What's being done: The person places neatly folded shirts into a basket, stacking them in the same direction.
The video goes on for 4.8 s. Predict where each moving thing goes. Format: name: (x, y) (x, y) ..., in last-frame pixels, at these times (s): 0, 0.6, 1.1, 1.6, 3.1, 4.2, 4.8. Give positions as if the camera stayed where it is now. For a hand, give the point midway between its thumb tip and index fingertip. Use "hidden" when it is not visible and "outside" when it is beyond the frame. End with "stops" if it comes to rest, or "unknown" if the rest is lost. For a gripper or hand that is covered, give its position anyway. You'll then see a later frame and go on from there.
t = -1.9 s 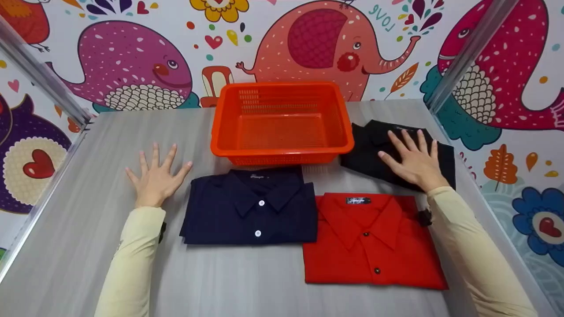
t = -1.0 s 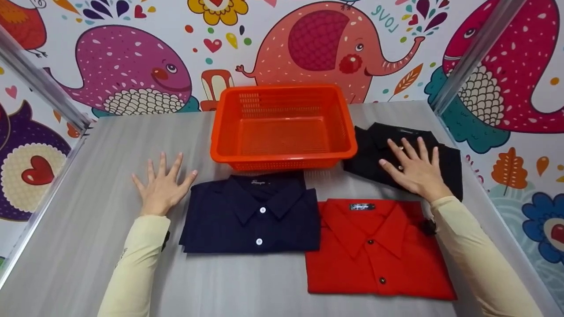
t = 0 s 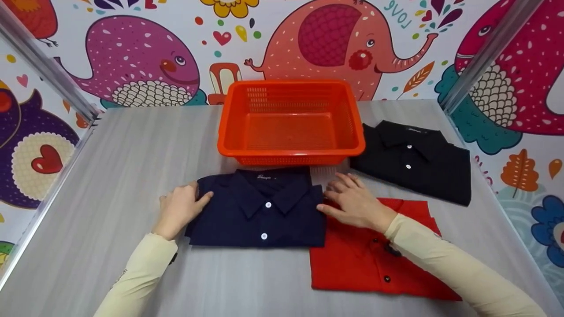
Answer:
folded navy blue shirt: (260, 211) (257, 209) (256, 209) (257, 209) (267, 207) (290, 161) (300, 123)
left hand: (202, 201) (198, 202) (198, 208) (199, 208) (203, 202) (223, 159) (234, 119)
right hand: (322, 206) (310, 200) (307, 199) (304, 192) (318, 189) (344, 147) (354, 108)

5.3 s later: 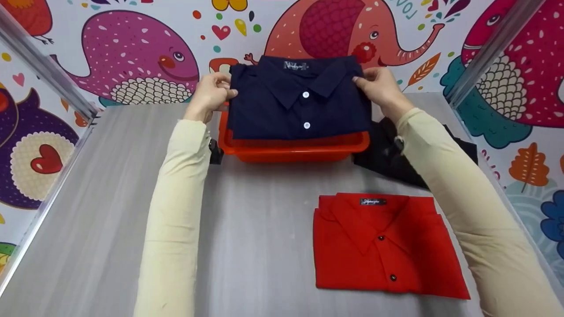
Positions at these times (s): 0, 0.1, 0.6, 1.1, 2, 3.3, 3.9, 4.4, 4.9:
folded navy blue shirt: (300, 100) (299, 99) (297, 106) (294, 128) stops
left hand: (236, 92) (236, 90) (239, 93) (238, 103) (223, 118) (231, 187) (270, 211) (291, 226) (297, 239)
right hand: (353, 83) (352, 82) (346, 88) (352, 89) (368, 118) (410, 186) (433, 213) (441, 231) (422, 229)

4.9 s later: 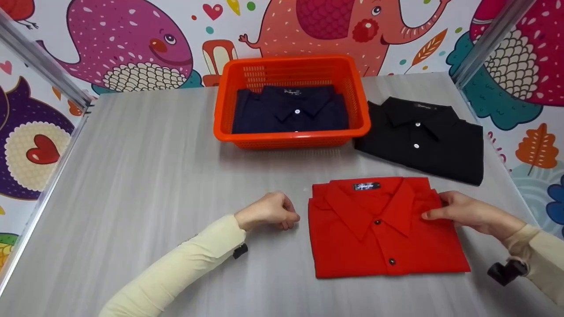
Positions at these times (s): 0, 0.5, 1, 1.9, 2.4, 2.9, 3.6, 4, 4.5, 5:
folded red shirt: (383, 228) (369, 227) (353, 221) (336, 217) (332, 213) (331, 212) (328, 203) (326, 193) (324, 184) (323, 176)
left hand: (296, 226) (299, 228) (291, 218) (278, 209) (272, 202) (274, 202) (271, 199) (270, 190) (268, 181) (264, 175)
right hand: (423, 214) (407, 207) (392, 204) (378, 201) (376, 198) (374, 195) (375, 186) (376, 178) (375, 170) (377, 162)

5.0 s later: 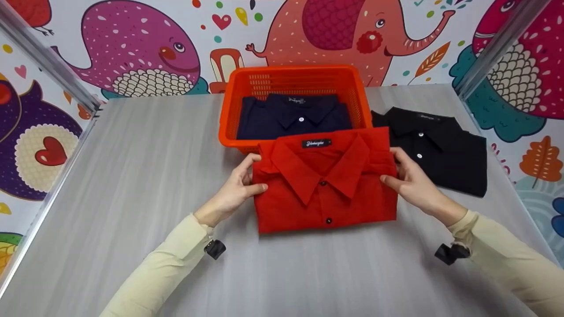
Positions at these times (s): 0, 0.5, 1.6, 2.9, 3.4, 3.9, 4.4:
folded red shirt: (325, 183) (321, 169) (309, 126) (301, 97) (298, 103) (294, 117) (294, 117)
left hand: (267, 181) (262, 165) (246, 120) (245, 82) (245, 88) (238, 97) (225, 106)
right hand: (379, 170) (375, 154) (366, 112) (353, 81) (352, 89) (354, 92) (359, 100)

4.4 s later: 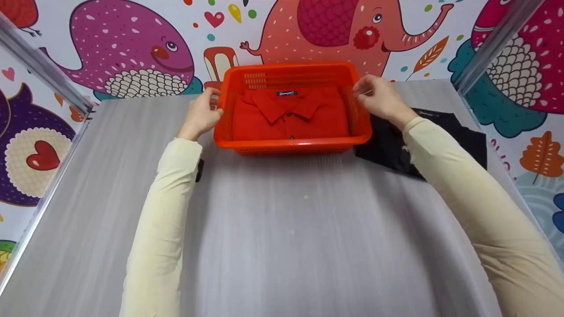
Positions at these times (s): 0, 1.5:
left hand: (220, 107) (203, 152)
right hand: (357, 98) (417, 128)

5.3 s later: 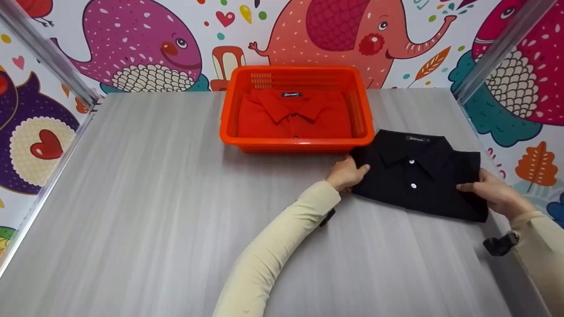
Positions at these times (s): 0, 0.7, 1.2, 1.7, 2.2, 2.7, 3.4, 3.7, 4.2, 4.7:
folded black shirt: (416, 177) (415, 181) (410, 193) (390, 201) (363, 208) (349, 214) (336, 203) (333, 191) (327, 169) (323, 149)
left hand: (360, 169) (356, 174) (351, 189) (328, 189) (297, 197) (283, 203) (267, 192) (262, 181) (258, 157) (259, 138)

